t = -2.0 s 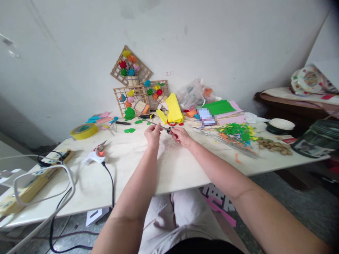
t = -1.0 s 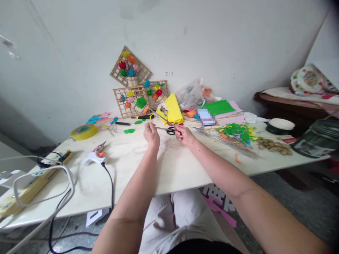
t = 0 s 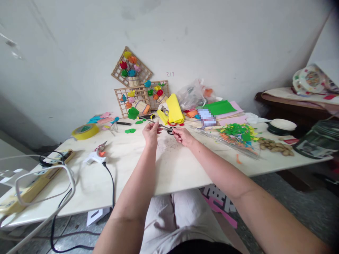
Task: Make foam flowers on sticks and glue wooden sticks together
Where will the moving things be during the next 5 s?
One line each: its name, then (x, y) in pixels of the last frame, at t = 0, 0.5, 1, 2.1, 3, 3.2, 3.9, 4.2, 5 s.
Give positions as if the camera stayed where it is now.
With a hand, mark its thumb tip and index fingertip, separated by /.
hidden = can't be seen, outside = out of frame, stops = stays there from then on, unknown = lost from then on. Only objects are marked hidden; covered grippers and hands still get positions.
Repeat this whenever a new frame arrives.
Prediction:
green foam flower on a stick: (133, 113) (132, 116) (133, 117) (132, 116) (154, 117) (158, 116) (157, 116) stops
left hand: (159, 121)/(157, 125) (156, 121)/(155, 127) (156, 122)/(156, 128) (155, 121)/(156, 126) (155, 125)/(156, 129) (155, 124)/(156, 127) (152, 125)/(153, 126) stops
right hand: (172, 128)/(173, 133) (171, 128)/(172, 133) (171, 129)/(172, 134) (172, 127)/(171, 132) (173, 126)/(171, 131) (174, 123)/(173, 126) (163, 100)/(162, 101) (163, 104)/(156, 107) (157, 113)/(157, 116)

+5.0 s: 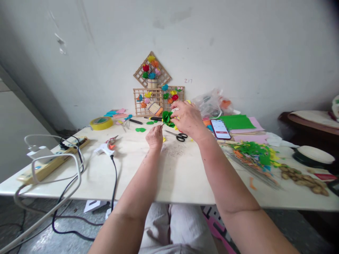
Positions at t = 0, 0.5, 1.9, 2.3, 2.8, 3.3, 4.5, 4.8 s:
right hand: (171, 117)/(170, 120) (173, 115)/(170, 118) (181, 115)/(172, 116) (178, 115)/(172, 116) (175, 116)/(171, 119) (176, 117)/(171, 119) (177, 114)/(171, 116) (176, 118)/(171, 118)

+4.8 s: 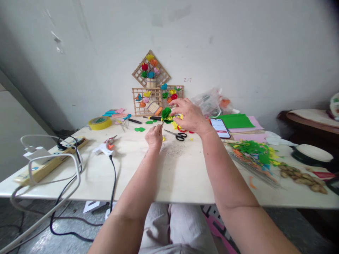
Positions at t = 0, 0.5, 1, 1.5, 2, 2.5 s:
green foam flower on a stick: (167, 115) (169, 115) (168, 115) (158, 108) (133, 94) hidden
left hand: (161, 126)/(161, 127) (163, 127)/(163, 127) (163, 127)/(163, 129) (159, 124)/(159, 126) (142, 110)/(142, 112) unknown
right hand: (176, 117)/(170, 117) (173, 115)/(170, 118) (173, 111)/(169, 113) (176, 107)/(173, 108) (165, 131)/(165, 133) (163, 153)/(163, 156)

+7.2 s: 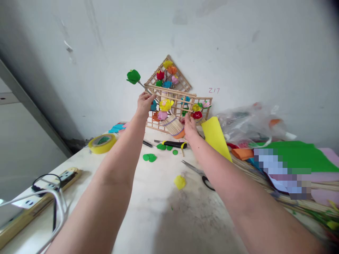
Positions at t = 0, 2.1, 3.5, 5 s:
green foam flower on a stick: (133, 77) hidden (174, 90) (196, 87)
stick lattice panel with orange-rimmed flower basket: (168, 111) (193, 123) (191, 123) (193, 115)
right hand: (187, 112)/(183, 120) (218, 130)/(209, 136) (213, 131)/(205, 138) (217, 131)/(207, 137)

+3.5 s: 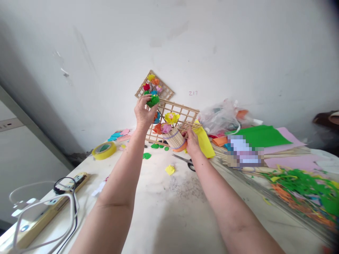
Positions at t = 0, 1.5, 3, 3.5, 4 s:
green foam flower on a stick: (153, 101) (172, 96) (128, 101) (126, 101) (122, 102)
stick lattice panel with orange-rimmed flower basket: (173, 123) (174, 116) (142, 116) stops
stick lattice panel with blue, red, green and yellow flowers: hidden hidden (179, 131) (181, 127) (177, 114)
left hand: (157, 104)/(154, 99) (149, 124)/(150, 129) (140, 132)/(144, 135) stops
right hand: (190, 126)/(186, 133) (193, 126)/(187, 132) (192, 134)/(186, 127) (190, 125)/(188, 125) (187, 112)/(188, 113)

